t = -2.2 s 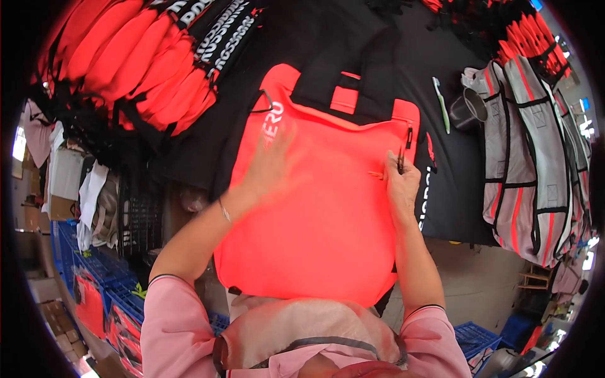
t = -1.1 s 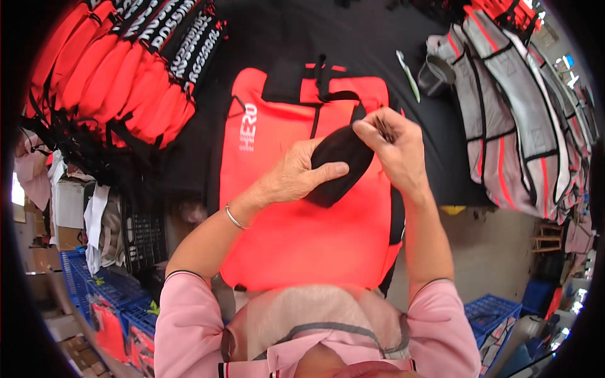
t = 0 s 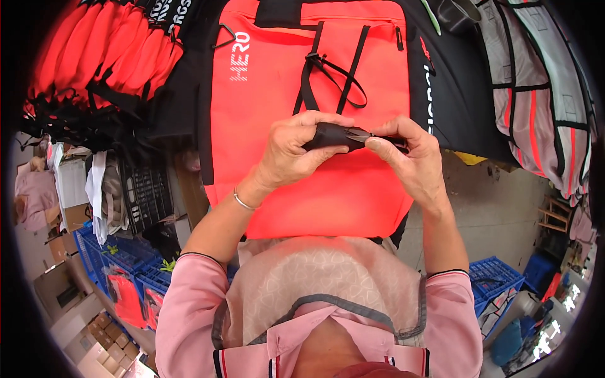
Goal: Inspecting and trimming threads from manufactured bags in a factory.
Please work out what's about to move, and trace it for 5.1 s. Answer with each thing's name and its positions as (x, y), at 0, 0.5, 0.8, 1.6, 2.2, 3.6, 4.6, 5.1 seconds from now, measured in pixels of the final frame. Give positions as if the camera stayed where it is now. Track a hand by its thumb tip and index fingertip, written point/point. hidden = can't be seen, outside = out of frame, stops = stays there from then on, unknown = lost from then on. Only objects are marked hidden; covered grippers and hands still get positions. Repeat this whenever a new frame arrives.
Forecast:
neon red and black backpack: (310, 109) (308, 106) (308, 111) (311, 125) (314, 131) (311, 137) (298, 123) (295, 114)
black-handled thread snips: (376, 138) (376, 138) (383, 136) (367, 212) (414, 243) (348, 201) (330, 46) outside
left hand: (342, 149)/(347, 138) (342, 152)/(345, 141) (342, 156)/(344, 144) (323, 187)/(304, 151) (337, 177)/(328, 150) (330, 195)/(328, 192) (232, 45)/(220, 20) (227, 37)/(217, 22)
right hand: (370, 143)/(377, 138) (370, 141)/(378, 135) (371, 143)/(379, 139) (371, 218)/(373, 207) (405, 251)/(402, 235) (358, 207)/(361, 201) (318, 44)/(320, 37) (315, 5)/(318, 15)

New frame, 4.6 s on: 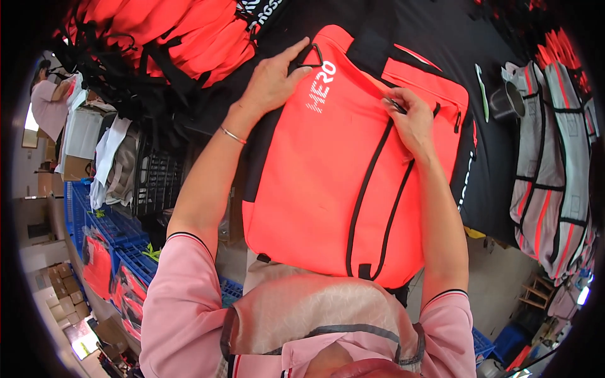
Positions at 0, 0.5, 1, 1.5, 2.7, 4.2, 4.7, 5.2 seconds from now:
neon red and black backpack: (345, 170) (346, 161) (349, 162) (354, 166) (358, 163) (359, 165) stops
black-handled thread snips: (395, 106) (416, 61) (406, 44) (397, 61) (394, 64) (385, 70) (416, 25) (389, 75)
left hand: (308, 71)/(304, 40) (305, 60)/(299, 40) (346, 70)/(351, 62) (344, 62)/(337, 62) (355, 64)/(353, 68) (356, 66)/(359, 71) (365, 65)/(351, 78) (361, 57)/(350, 75)
right hand: (385, 101)/(388, 94) (398, 63)/(395, 73) (393, 47)/(394, 54) (382, 60)/(389, 56) (383, 64)/(390, 59) (379, 69)/(389, 68) (398, 22)/(403, 29) (383, 77)/(394, 70)

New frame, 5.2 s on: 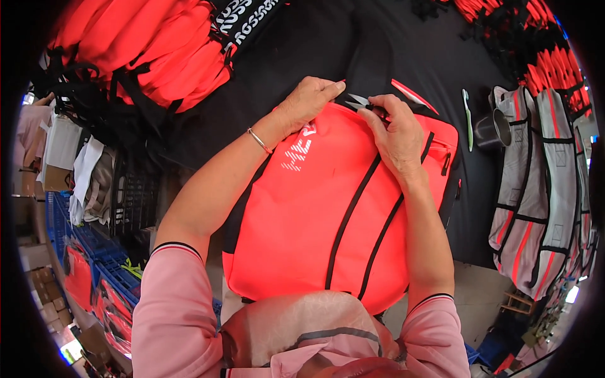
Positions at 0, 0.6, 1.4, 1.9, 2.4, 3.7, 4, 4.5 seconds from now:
neon red and black backpack: (336, 203) (330, 195) (343, 217) (333, 212) (334, 210) (313, 239) stops
black-handled thread snips: (371, 107) (427, 57) (382, 176) (374, 239) (372, 240) (323, 222) (336, 259) (341, 284)
left hand: (342, 85)/(329, 104) (336, 66)/(332, 84) (356, 236)/(361, 209) (340, 240)/(347, 223) (343, 242)/(351, 229) (286, 302)/(290, 282) (297, 304)/(301, 289) (287, 282)/(302, 293)
right hand: (364, 109)/(376, 101) (399, 54)/(402, 48) (360, 178)/(358, 185) (368, 242)/(377, 232) (367, 246)/(376, 239) (303, 227)/(315, 215) (317, 266)/(329, 250) (315, 289)/(334, 271)

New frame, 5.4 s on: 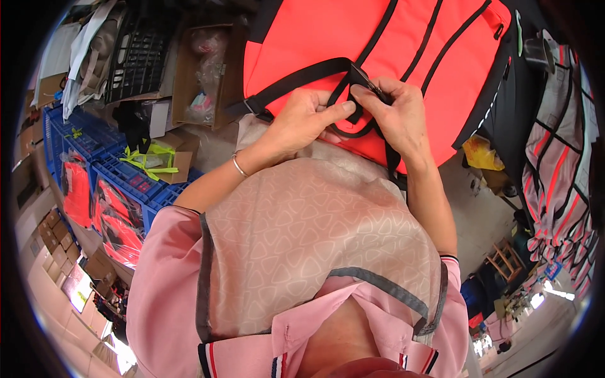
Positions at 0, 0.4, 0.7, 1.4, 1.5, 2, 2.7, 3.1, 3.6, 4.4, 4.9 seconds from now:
black-handled thread snips: (373, 88) (376, 125) (365, 121) (360, 120) (361, 120) (361, 121) (349, 139) (399, 135) (369, 118) (361, 114) (369, 146)
right hand: (356, 92)/(359, 99) (379, 135)/(387, 118) (383, 130)/(382, 123) (378, 130)/(385, 129) (379, 130)/(384, 130) (380, 131)/(387, 127) (364, 130)/(356, 122) (396, 140)/(397, 124) (386, 129)/(384, 120) (378, 129)/(382, 124) (376, 135)/(358, 118)

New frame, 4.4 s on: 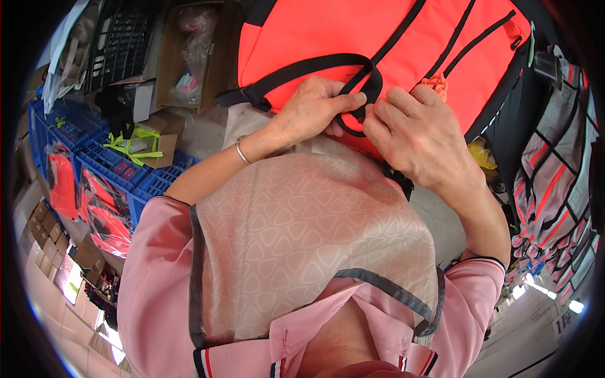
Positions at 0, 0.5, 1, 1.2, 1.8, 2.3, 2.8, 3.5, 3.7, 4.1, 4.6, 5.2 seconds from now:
neon red and black backpack: (378, 45) (380, 45) (379, 44) (379, 44) (379, 45) (379, 43) (379, 46) (382, 45) (380, 44) (382, 44) (382, 48) (401, 45)
black-handled thread snips: (366, 113) (371, 147) (405, 149) (392, 125) (371, 116) (396, 103) (372, 117) (383, 133) (396, 125) (376, 158) (411, 104) (418, 86)
left hand: (362, 96)/(357, 113) (362, 96)/(357, 115) (363, 94)/(355, 109) (364, 93)/(356, 109) (365, 96)/(358, 111) (362, 93)/(360, 109) (364, 93)/(361, 111) (368, 93)/(362, 113) (367, 91)/(360, 111) (367, 88)/(360, 111) (365, 121)/(369, 111) (360, 113)/(365, 119)
right hand: (382, 131)/(388, 127) (378, 135)/(361, 117) (389, 161)/(386, 144) (394, 135)/(405, 115) (386, 133)/(382, 122) (388, 114)/(401, 104) (389, 129)/(390, 121) (365, 130)/(389, 114) (396, 127)/(404, 123) (375, 148)/(370, 138) (391, 96)/(413, 99) (398, 82)/(408, 87)

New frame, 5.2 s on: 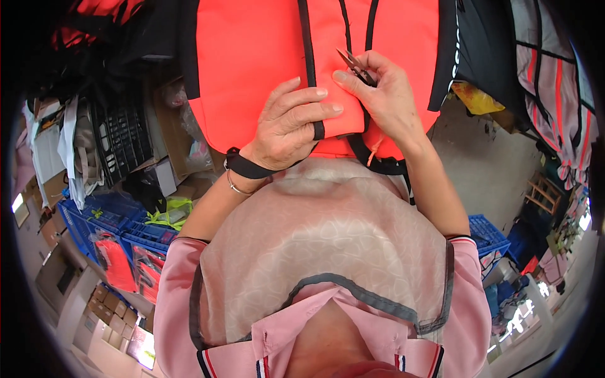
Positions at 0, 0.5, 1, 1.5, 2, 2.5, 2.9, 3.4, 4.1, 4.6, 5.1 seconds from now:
black-handled thread snips: (358, 69) (383, 134) (376, 129) (383, 117) (394, 82) (380, 96) (385, 101) (378, 101) (372, 92) (372, 86) (400, 78)
left hand: (318, 123)/(323, 126) (322, 119)/(327, 119) (326, 117)/(333, 115) (334, 113)/(343, 103) (341, 108)/(339, 93) (343, 107)/(343, 92) (343, 111)/(342, 96) (337, 119)/(338, 105) (334, 118)/(339, 105) (332, 113)/(338, 106) (331, 85)/(344, 97)
right hand: (336, 77)/(352, 75) (374, 141)/(389, 120) (373, 139)/(384, 118) (370, 128)/(376, 115) (404, 82)/(385, 67) (372, 105)/(387, 93) (376, 106)/(384, 101) (369, 112)/(377, 101) (365, 102)/(373, 92) (364, 97)/(371, 87) (385, 97)/(396, 86)

